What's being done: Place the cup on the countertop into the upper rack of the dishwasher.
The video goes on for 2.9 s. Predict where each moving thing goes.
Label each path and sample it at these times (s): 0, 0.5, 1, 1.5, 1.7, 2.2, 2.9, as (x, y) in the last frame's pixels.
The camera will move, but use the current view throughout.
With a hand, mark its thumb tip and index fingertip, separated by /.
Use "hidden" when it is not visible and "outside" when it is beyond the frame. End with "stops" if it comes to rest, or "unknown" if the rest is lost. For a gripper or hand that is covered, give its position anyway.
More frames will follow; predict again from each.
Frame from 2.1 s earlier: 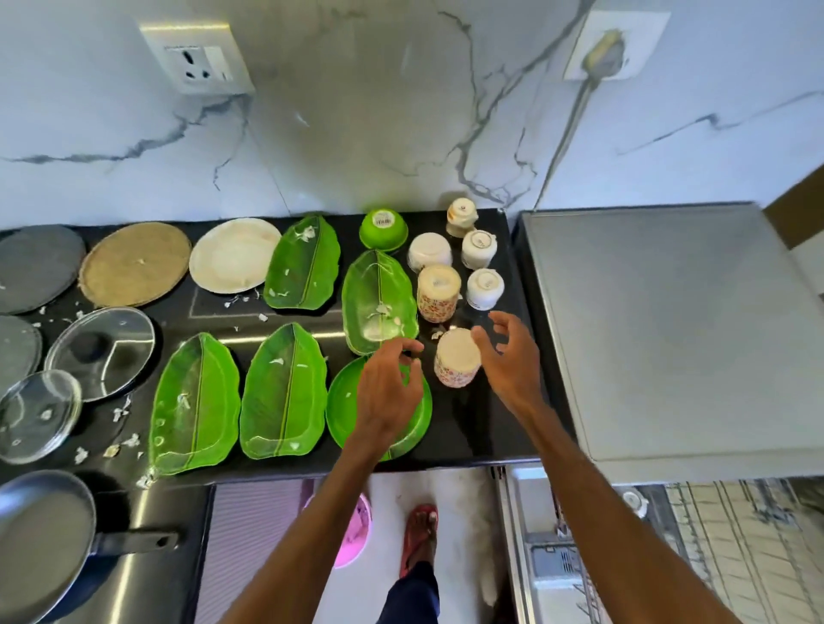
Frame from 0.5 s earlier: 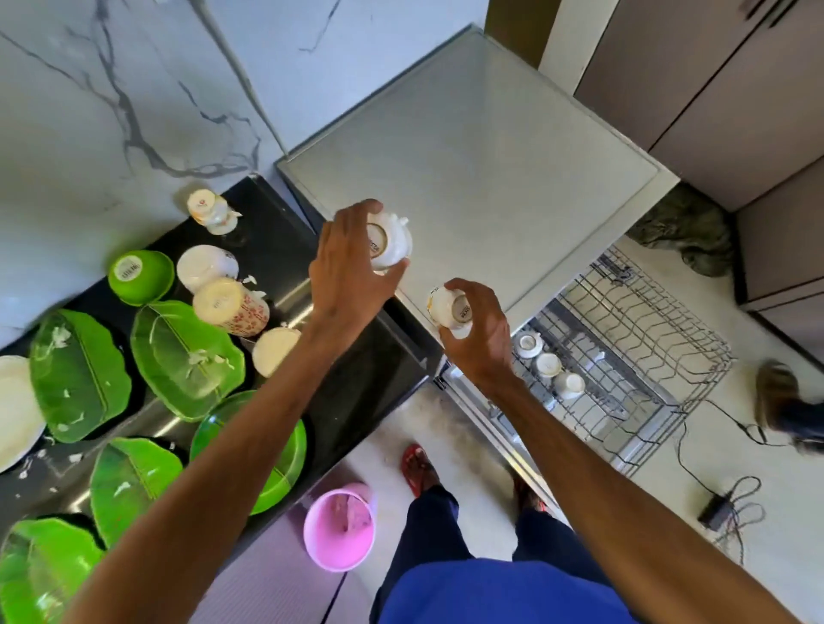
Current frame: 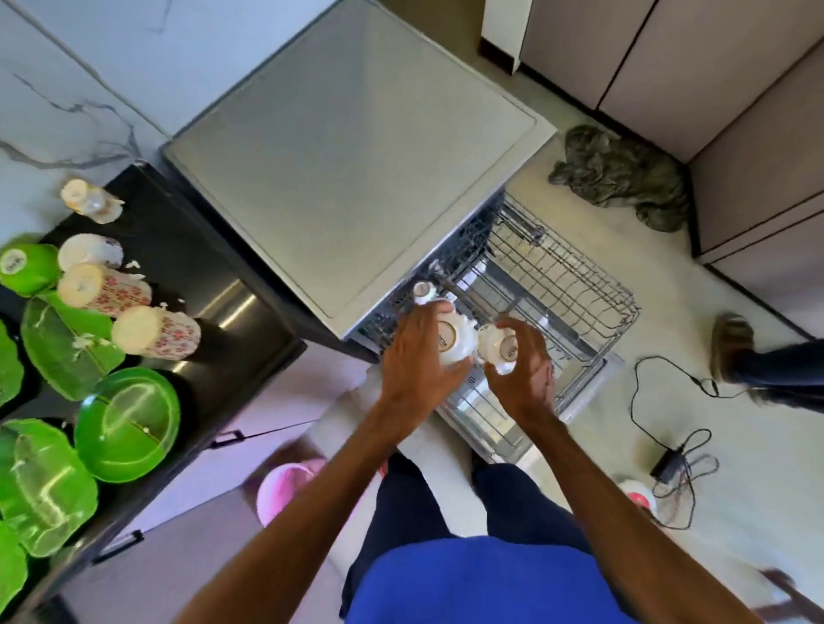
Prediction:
white teacup with gold-ringed base: (453, 337) (509, 371) (513, 369) (516, 367) (515, 368) (514, 371) (507, 365)
white teacup: (498, 346) (563, 370) (562, 376) (559, 374) (553, 373) (536, 377) (524, 384)
left hand: (471, 363)/(452, 310) (519, 384)/(506, 348) (514, 389)/(508, 355) (511, 379)/(507, 355) (512, 384)/(502, 356) (514, 387)/(500, 353) (497, 390)/(497, 359)
right hand: (494, 367)/(501, 327) (546, 380)/(569, 356) (543, 384)/(568, 367) (538, 382)/(565, 365) (534, 383)/(560, 363) (525, 387)/(540, 363) (510, 394)/(523, 368)

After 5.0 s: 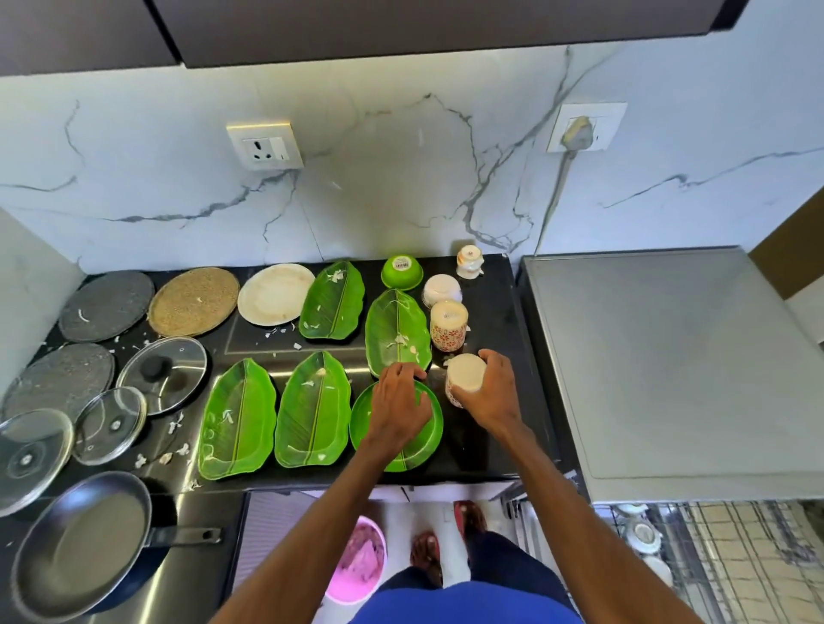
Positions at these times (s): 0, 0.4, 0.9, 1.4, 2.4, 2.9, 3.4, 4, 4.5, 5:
small cup with orange band: (470, 261) (470, 261) (467, 258) (465, 260) (499, 333) (500, 338) (501, 356) (537, 349) (611, 464) outside
white floral bowl: (442, 291) (442, 291) (442, 291) (442, 291) (442, 291) (448, 287) (464, 300) (506, 290) (573, 421) (681, 584)
left hand: (424, 398)/(422, 376) (412, 358)/(409, 343) (417, 334)/(411, 320) (412, 341)/(405, 328) (471, 325)/(444, 299) (458, 291)/(431, 278) (469, 317)/(453, 281) (530, 311)/(498, 266) (603, 460)/(573, 389) outside/(686, 541)
right hand: (453, 389)/(481, 356) (460, 335)/(471, 318) (467, 283)/(476, 246) (467, 290)/(459, 251) (495, 352)/(493, 325) (496, 357)/(495, 330) (499, 377)/(495, 349) (519, 361)/(538, 335) (575, 465)/(618, 446) outside

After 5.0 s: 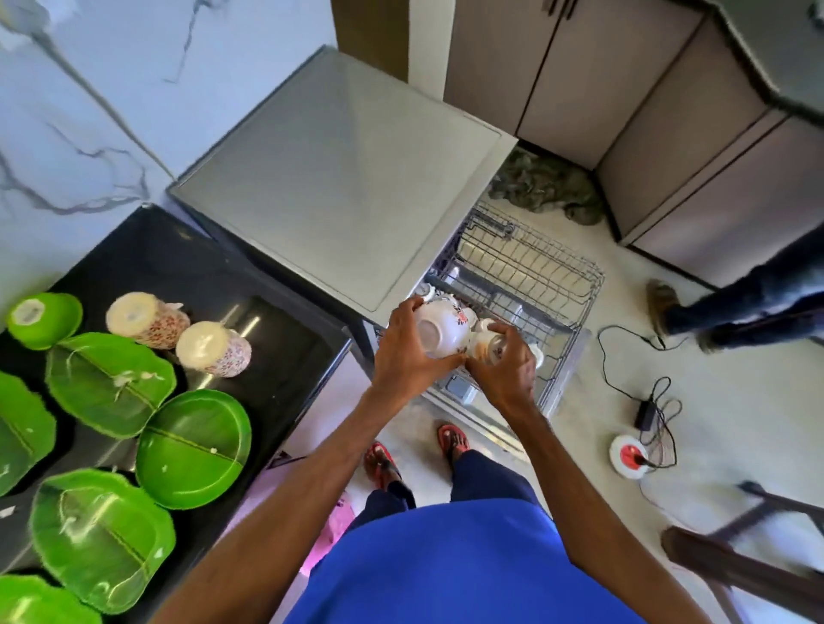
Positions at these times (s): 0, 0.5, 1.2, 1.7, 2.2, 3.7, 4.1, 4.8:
small cup with orange band: (487, 345) (544, 324) (477, 286) (445, 277) (446, 276) (450, 270) stops
white floral bowl: (442, 327) (510, 308) (454, 293) (442, 300) (443, 299) (463, 253) stops
left hand: (472, 356)/(422, 301) (543, 326)/(498, 279) (477, 296)/(440, 272) (463, 302)/(426, 284) (464, 299)/(426, 281) (455, 278)/(440, 258) (464, 281)/(455, 259) (463, 289)/(460, 270)
right hand: (466, 356)/(493, 330) (541, 324)/(565, 301) (473, 289)/(484, 271) (447, 278)/(447, 256) (446, 280)/(449, 255) (458, 263)/(472, 232) (467, 258)/(481, 246) (476, 253)/(473, 251)

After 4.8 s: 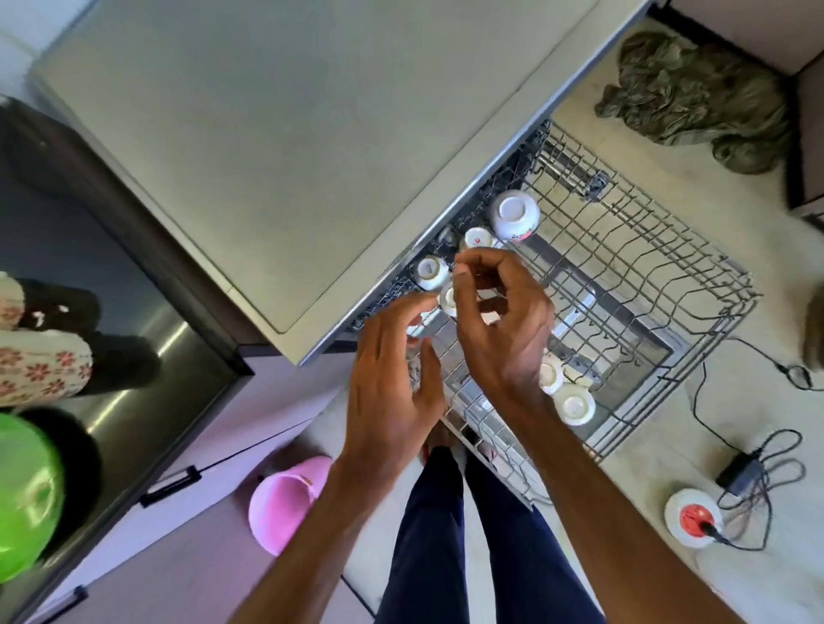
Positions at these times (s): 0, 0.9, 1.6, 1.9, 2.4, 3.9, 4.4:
red floral mug with barcode label: (9, 302) (9, 302) outside (32, 242) (187, 218) (604, 316) (601, 291)
red floral mug with plain base: (39, 367) (39, 367) (36, 358) (69, 344) (83, 318) (526, 287) (513, 284)
left hand: (427, 339)/(426, 300) outside outside (21, 380)/outside (21, 360)/outside (564, 299)/(525, 251) (537, 298)/(501, 253)
right hand: (471, 265)/(465, 259) outside outside outside (47, 278)/(121, 183) (588, 311)/(645, 292) (576, 281)/(633, 264)

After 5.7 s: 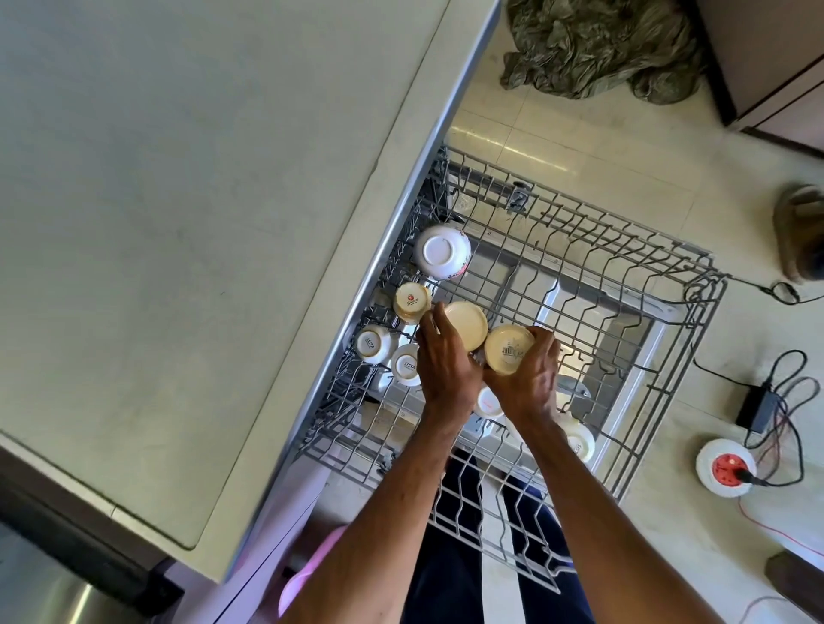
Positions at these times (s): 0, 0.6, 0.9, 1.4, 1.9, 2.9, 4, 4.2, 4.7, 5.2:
left hand: (480, 359)/(433, 305) (475, 366)/(422, 322) (443, 400)/(413, 367) outside outside outside outside outside outside outside
right hand: (474, 365)/(528, 335) (481, 378)/(536, 342) (488, 398)/(490, 372) outside outside outside outside outside outside outside

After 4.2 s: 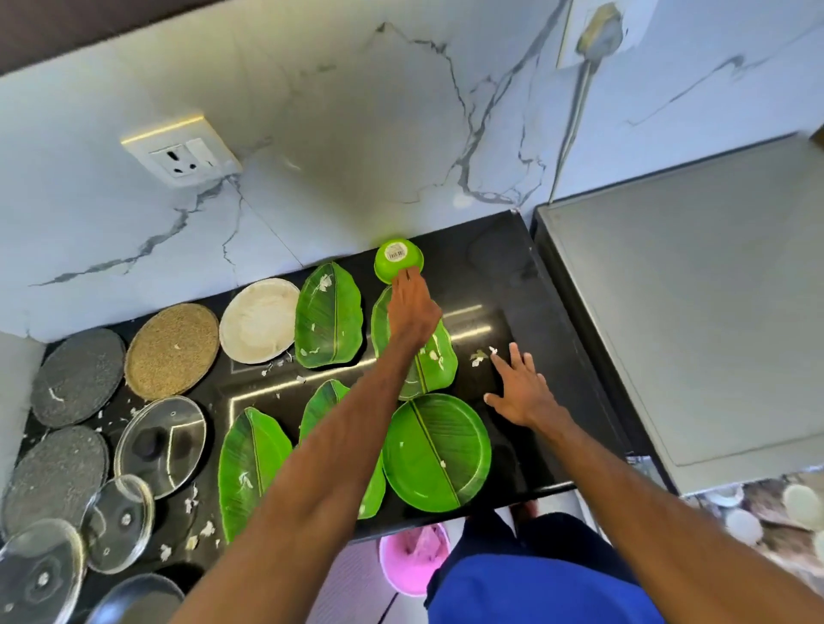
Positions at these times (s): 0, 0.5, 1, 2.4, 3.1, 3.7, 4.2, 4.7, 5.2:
small green bowl: (398, 260) (410, 256) (465, 258) outside outside outside outside outside outside
left hand: (419, 305)/(416, 278) (426, 274)/(394, 239) (478, 286)/(457, 236) outside outside outside/(808, 508) outside/(811, 506) outside outside
right hand: (486, 398)/(497, 352) (489, 387)/(495, 353) (506, 361)/(520, 351) outside outside (816, 511)/outside (816, 506)/outside outside outside

